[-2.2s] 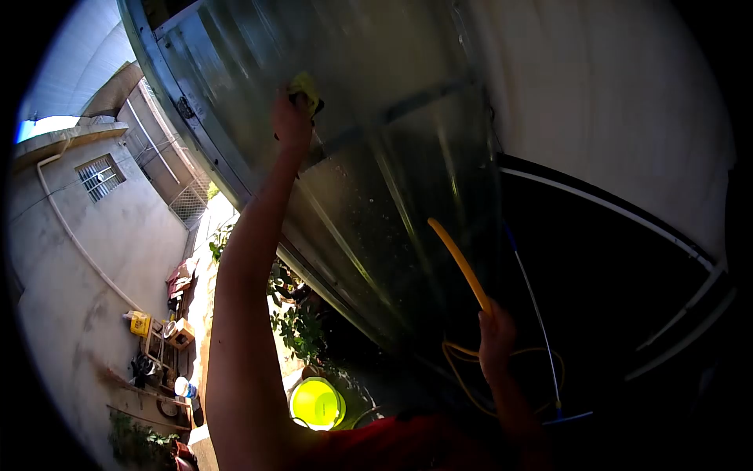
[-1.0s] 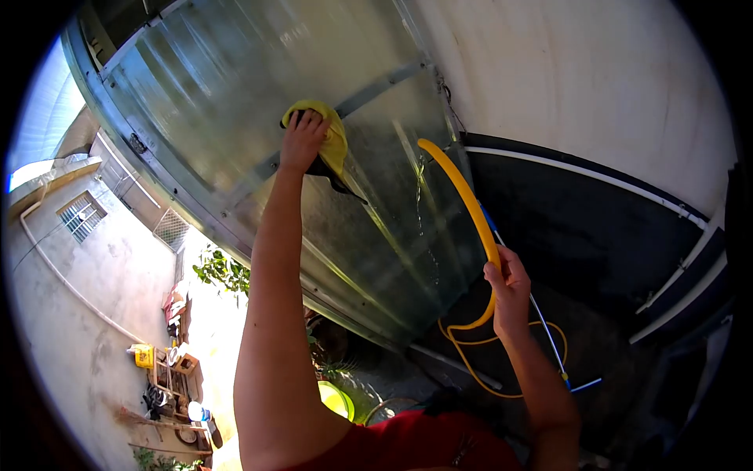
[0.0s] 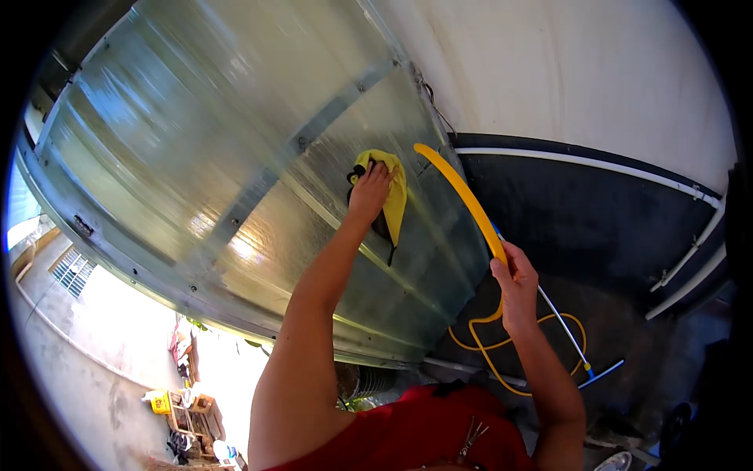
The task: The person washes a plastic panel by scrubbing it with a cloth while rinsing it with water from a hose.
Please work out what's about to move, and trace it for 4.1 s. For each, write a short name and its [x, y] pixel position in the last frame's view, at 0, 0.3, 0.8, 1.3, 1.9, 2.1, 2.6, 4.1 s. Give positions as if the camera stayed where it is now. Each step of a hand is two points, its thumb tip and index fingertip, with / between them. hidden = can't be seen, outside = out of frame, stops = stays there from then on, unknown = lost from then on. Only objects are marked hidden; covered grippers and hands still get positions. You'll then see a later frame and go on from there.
yellow and black cloth: [386, 191] [320, 54] outside [375, 67] [408, 133] [397, 95] [426, 100] [464, 174]
yellow water hose: [495, 245] [495, 233] [495, 223] [513, 241] [476, 212] [474, 182] [498, 193] [508, 223]
left hand: [384, 187]/[393, 163] [320, 37]/[312, 10] outside [373, 53]/[358, 30] [410, 151]/[411, 125] [394, 90]/[393, 64] [428, 90]/[428, 77] [458, 173]/[463, 165]
right hand: [493, 259]/[495, 243] [492, 246]/[496, 231] [493, 239]/[497, 226] [510, 256]/[514, 243] [473, 222]/[473, 206] [471, 192]/[471, 177] [492, 198]/[496, 187] [503, 227]/[507, 218]

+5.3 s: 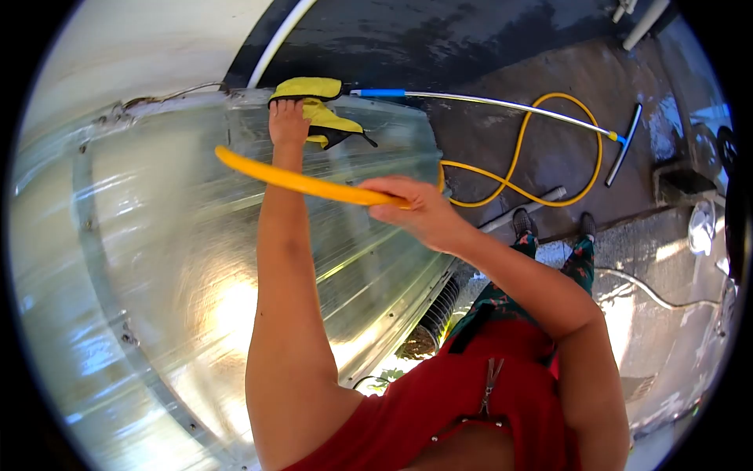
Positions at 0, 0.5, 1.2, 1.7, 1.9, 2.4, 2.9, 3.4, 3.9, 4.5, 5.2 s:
yellow and black cloth: [318, 110] [309, 108] [395, 127] [357, 115] [307, 101] [219, 117] [242, 106] [171, 107] [183, 108] [105, 113] [120, 106]
yellow water hose: [372, 198] [394, 205] [460, 201] [456, 210] [447, 221] [345, 245] [362, 222] [365, 212] [311, 214] [284, 207] [316, 214]
left hand: [306, 118]/[296, 101] [303, 125]/[290, 109] [385, 134]/[384, 119] [350, 128]/[341, 113] [300, 114]/[288, 99] [208, 135]/[191, 123] [216, 113]/[213, 103] [154, 123]/[140, 118] [157, 123]/[149, 117] [91, 134]/[82, 126] [90, 132]/[89, 126]
right hand: [373, 214]/[361, 189] [394, 218]/[384, 198] [460, 209]/[454, 194] [459, 220]/[453, 204] [447, 234]/[440, 216] [347, 264]/[332, 234] [362, 240]/[350, 213] [363, 230]/[351, 203] [311, 232]/[298, 205] [284, 228]/[273, 202] [313, 234]/[301, 205]

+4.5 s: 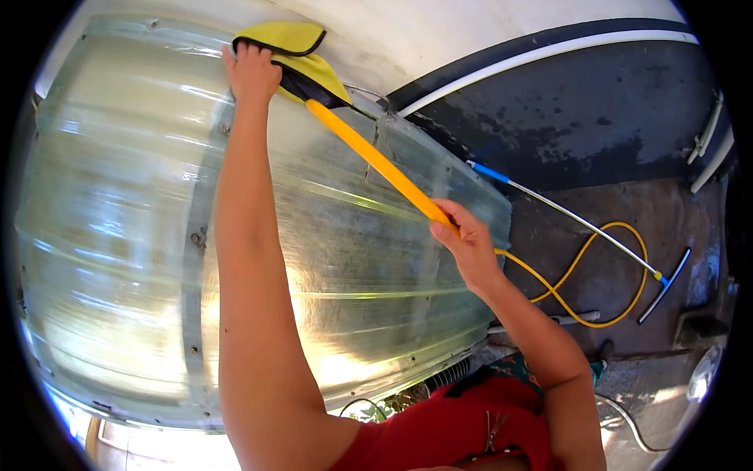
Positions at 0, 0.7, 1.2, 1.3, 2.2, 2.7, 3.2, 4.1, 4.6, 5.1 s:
yellow and black cloth: [292, 59] [308, 63] [341, 101] [374, 112] [377, 155] [391, 164] [403, 156] [361, 314] [389, 444] [292, 387]
yellow water hose: [437, 214] [456, 229] [396, 201] [395, 206] [365, 94] [397, 80] [435, 212] [323, 293] [322, 422] [347, 397]
left hand: [271, 65]/[264, 52] [272, 63]/[272, 57] [314, 91]/[305, 92] [332, 94]/[337, 94] [340, 129]/[349, 126] [358, 141]/[366, 138] [363, 140]/[375, 131] [322, 313]/[325, 298] [359, 439]/[359, 432] [243, 388]/[253, 376]
right hand: [431, 227]/[427, 207] [450, 240]/[447, 219] [387, 212]/[383, 188] [388, 220]/[385, 194] [353, 115]/[359, 82] [386, 102]/[394, 71] [431, 229]/[428, 200] [324, 330]/[313, 274] [320, 447]/[294, 392] [346, 425]/[326, 367]

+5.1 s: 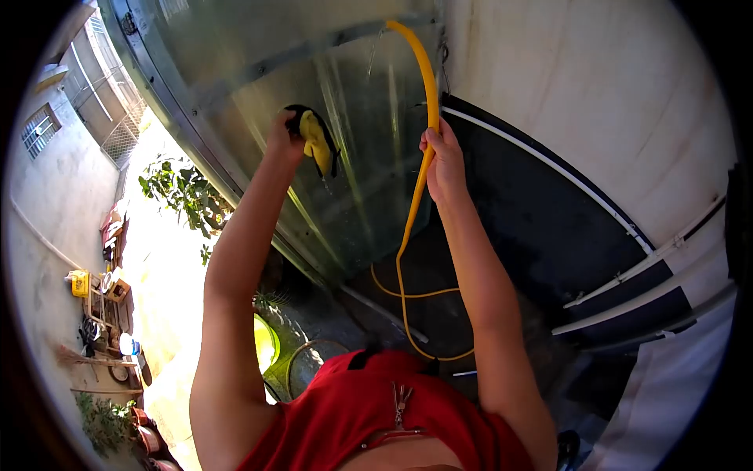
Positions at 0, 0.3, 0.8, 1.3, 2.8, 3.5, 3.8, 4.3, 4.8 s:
yellow and black cloth: [315, 137] [352, 8] [370, 105] hidden [362, 153] [373, 179] [349, 166] [320, 176] [406, 136]
yellow water hose: [433, 124] [429, 129] [416, 145] hidden [418, 235] [409, 247] [393, 244] [390, 226] [451, 202]
translucent corrugated plastic door panel: [300, 88] [300, 88] [300, 88] [300, 88] [300, 88] [300, 88] [300, 88] [300, 88] [323, 72]
left hand: [292, 109]/[296, 112] [361, 7]/outside [359, 112]/[376, 103] unknown
right hand: [427, 129]/[428, 115] [423, 131]/[427, 119] [410, 150]/[414, 139] unknown

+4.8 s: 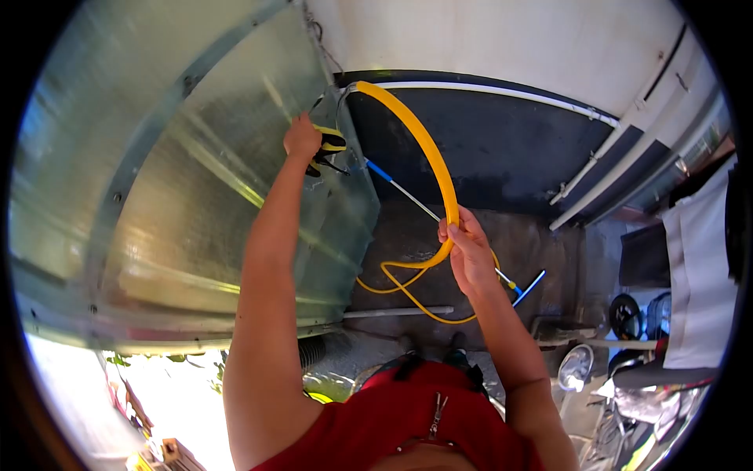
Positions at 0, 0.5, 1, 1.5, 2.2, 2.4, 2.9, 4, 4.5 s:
yellow and black cloth: [326, 148] [338, 154] [363, 178] [451, 248] [494, 353] [495, 380] [507, 450] [582, 468] outside
yellow water hose: [452, 214] [471, 239] [510, 205] [650, 249] [666, 374] [656, 398] [647, 413] [641, 415] [634, 456]
translucent corrugated plastic door panel: [188, 147] [221, 78] [209, 123] [301, 178] [444, 392] [463, 426] outside outside hidden
left hand: [313, 131]/[307, 114] [326, 134]/[311, 114] [355, 144]/[348, 114] [441, 214]/[446, 171] [490, 332]/[519, 297] [491, 360]/[524, 332] [492, 456]/[504, 447] [616, 441]/[612, 453] outside
right hand: [450, 225]/[446, 207] [466, 251]/[465, 229] [506, 222]/[501, 196] [648, 263]/[644, 234] [665, 382]/[667, 362] [653, 405]/[656, 388] [647, 420]/[644, 408] [641, 421]/[636, 416] [636, 459]/[628, 458]

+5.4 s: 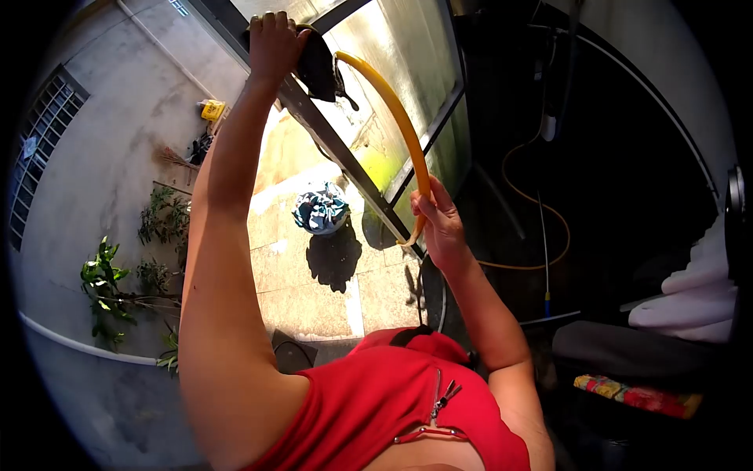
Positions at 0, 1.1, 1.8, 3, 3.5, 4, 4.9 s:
yellow and black cloth: [313, 64] [267, 68] [266, 61] [261, 54] [329, 14] outside [304, 25]
yellow water hose: [422, 184] [356, 133] [355, 96] [327, 84] [365, 73] [411, 79] [352, 81]
translucent corrugated plastic door panel: [382, 82] [334, 70] [329, 61] [330, 38] [335, 27] stops
left hand: [304, 26]/[282, 18] [250, 60]/[250, 45] [247, 44]/[248, 39] [252, 40]/[249, 37] [317, 4]/outside outside [293, 26]/[290, 9]
right hand: [422, 200]/[421, 174] [315, 76]/[317, 63] [333, 46]/[336, 42] [315, 40]/[319, 35] [366, 30]/[369, 27] [416, 42]/[417, 40] [342, 43]/[344, 40]

